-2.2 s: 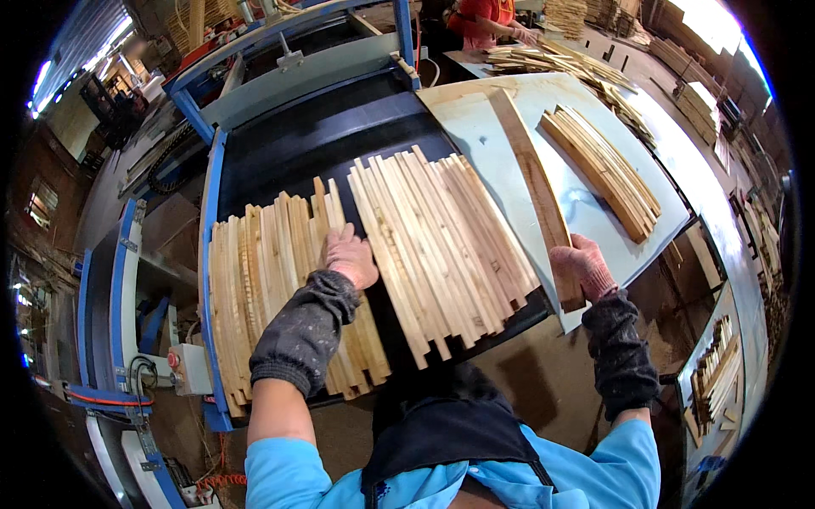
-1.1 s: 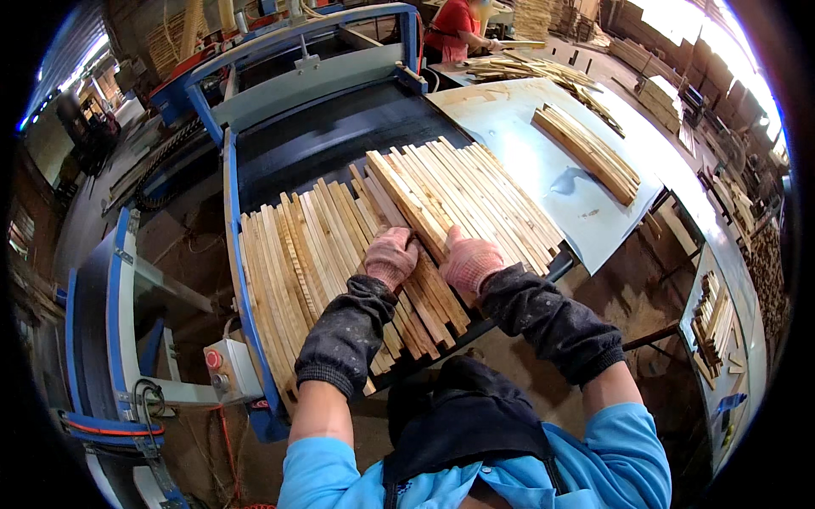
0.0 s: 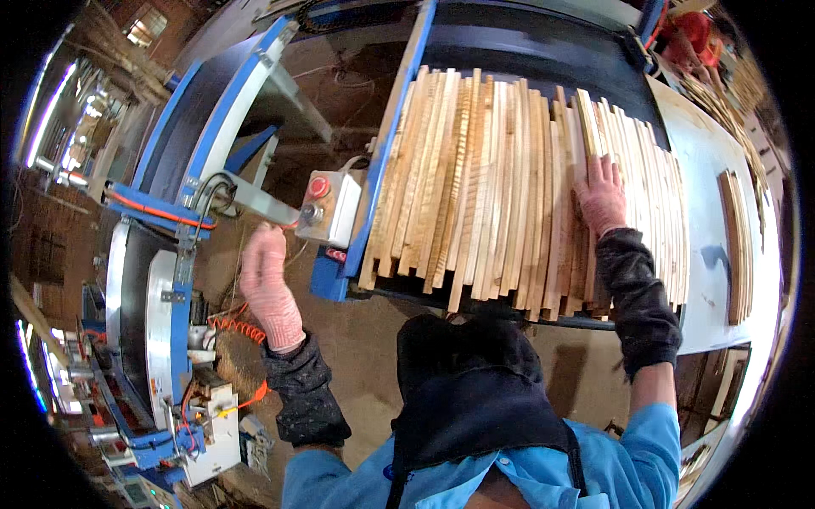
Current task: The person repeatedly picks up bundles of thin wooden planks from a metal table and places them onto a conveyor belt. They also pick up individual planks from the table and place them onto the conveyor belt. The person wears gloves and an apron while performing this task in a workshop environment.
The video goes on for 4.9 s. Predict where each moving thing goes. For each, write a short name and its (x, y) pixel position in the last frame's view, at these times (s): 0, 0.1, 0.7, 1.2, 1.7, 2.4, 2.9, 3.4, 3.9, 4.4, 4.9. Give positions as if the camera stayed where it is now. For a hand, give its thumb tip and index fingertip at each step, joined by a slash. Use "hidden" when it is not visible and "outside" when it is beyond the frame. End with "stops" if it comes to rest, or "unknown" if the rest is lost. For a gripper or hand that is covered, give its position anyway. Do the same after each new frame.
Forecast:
red marking crayon: hidden hidden hidden hidden hidden (554, 187) (561, 187) (574, 198) hidden hidden hidden
left hand: (278, 244)/(274, 227) (313, 262)/(303, 254) (325, 254)/(315, 254) (415, 221)/(411, 227) (543, 201)/(538, 210) (559, 193)/(556, 190) (565, 190)/(559, 185) (576, 200)/(573, 192) (569, 199)/(564, 193) (589, 213)/(583, 207) (528, 196)/(522, 193)
right hand: (580, 172)/(600, 151) (567, 184)/(581, 158) (560, 187)/(581, 164) (674, 238)/(681, 230) (683, 225)/(684, 216) (686, 234)/(691, 223) stops

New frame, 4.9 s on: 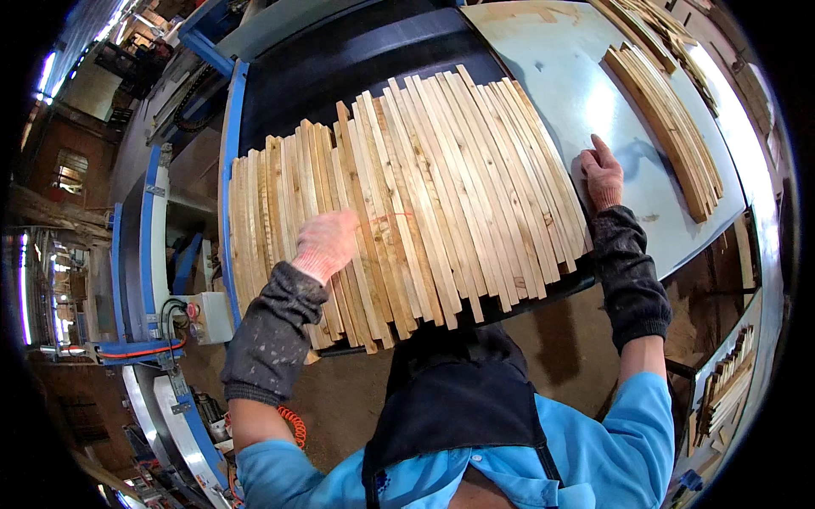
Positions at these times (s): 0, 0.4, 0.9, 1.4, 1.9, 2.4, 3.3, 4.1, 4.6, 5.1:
small bundle of wooden strips: (667, 127) (667, 127) (667, 127) (667, 127) (667, 127) (667, 127) (667, 127) (659, 131) (653, 134) (649, 167)
left hand: (349, 230)/(343, 229) (257, 279)/(256, 280) (241, 293)/(234, 295) (252, 288)/(247, 286) (229, 344)/(233, 342) (206, 356)/(195, 353) (301, 289)/(302, 270) (592, 246)/(584, 222) (622, 247)/(614, 209) (645, 210)/(613, 178)
right hand: (583, 153)/(591, 138) (588, 152)/(594, 136) (589, 152)/(595, 136) (587, 149)/(593, 131) (591, 148)/(597, 132) (576, 153)/(578, 140) (561, 179)/(564, 161) (683, 131)/(695, 126) (679, 124)/(680, 135) (662, 164)/(665, 169)

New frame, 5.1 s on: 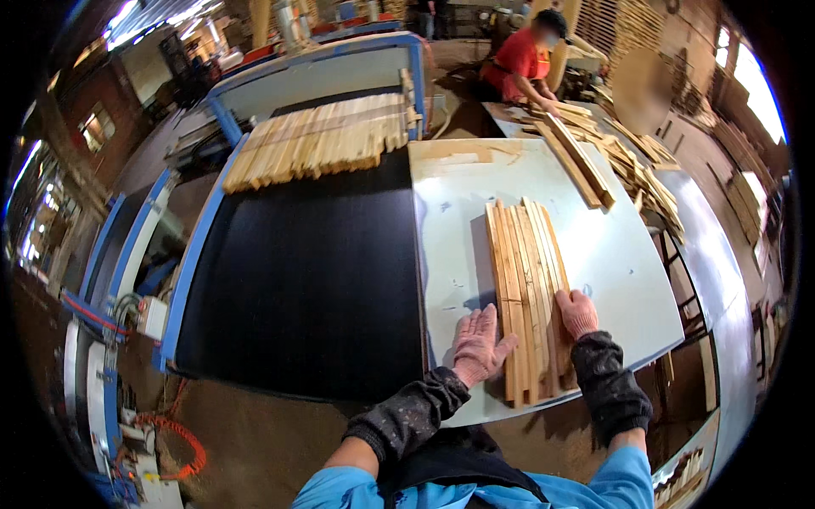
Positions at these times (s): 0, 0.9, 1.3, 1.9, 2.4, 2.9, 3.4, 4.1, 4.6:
small bundle of wooden strips: (530, 299) (277, 314) (197, 295) (193, 281) stops
left hand: (514, 340)/(487, 307) (284, 345)/(264, 310) (189, 358)/(180, 346) (302, 395)/(321, 392) (564, 481)/(566, 477) (642, 424)/(635, 424) (654, 375)/(646, 375) (663, 338)/(655, 320) (629, 350)/(615, 346)
right hand: (559, 296)/(568, 301) (302, 325)/(314, 314) (209, 307)/(232, 297) (350, 461)/(356, 440) (532, 500)/(529, 488) (617, 461)/(608, 458) (669, 389)/(664, 395) (650, 383)/(642, 386) (670, 354)/(669, 353)

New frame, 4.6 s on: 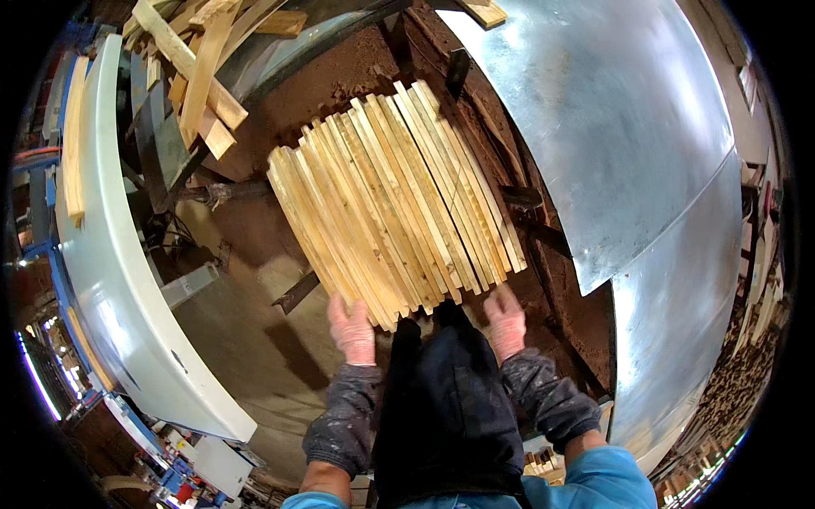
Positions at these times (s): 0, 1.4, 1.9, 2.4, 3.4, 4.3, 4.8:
wide bundle of wooden strips: (395, 204) (413, 269) (416, 279) (410, 268) (392, 282) (409, 301) (422, 301)
left hand: (359, 303)/(337, 292) (374, 330)/(370, 321) (373, 345)/(370, 329) (371, 340)/(366, 324) (381, 368)/(375, 348) (361, 355)/(331, 356) (360, 348)/(318, 362)
right hand: (487, 301)/(503, 284) (513, 275)/(511, 270) (513, 281)/(512, 271) (516, 277)/(512, 265) (501, 249)/(493, 236) (504, 286)/(496, 257) (505, 301)/(498, 266)

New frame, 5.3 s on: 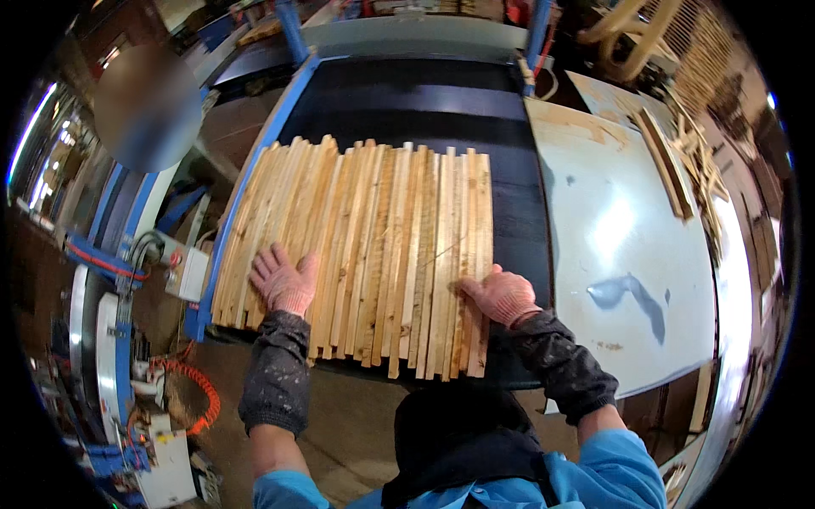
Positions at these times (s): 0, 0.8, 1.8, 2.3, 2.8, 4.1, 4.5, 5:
stacked bundle of wooden strips: (417, 154) (417, 154) (417, 154) (417, 154) (682, 327) (701, 318) (699, 318) (693, 325)
left hand: (310, 255)/(272, 244) (659, 397)/(659, 400) (710, 397)/(702, 395) (673, 377)/(668, 382) (671, 361)/(662, 364) (707, 350)/(690, 350) (691, 334)/(677, 333) (687, 331)/(678, 335)
right hand: (461, 289)/(494, 277) (641, 450)/(633, 433) (716, 399)/(708, 398) (698, 383)/(690, 386) (683, 381)/(679, 381) (705, 353)/(706, 349) (713, 328)/(714, 327) (708, 321)/(707, 322)

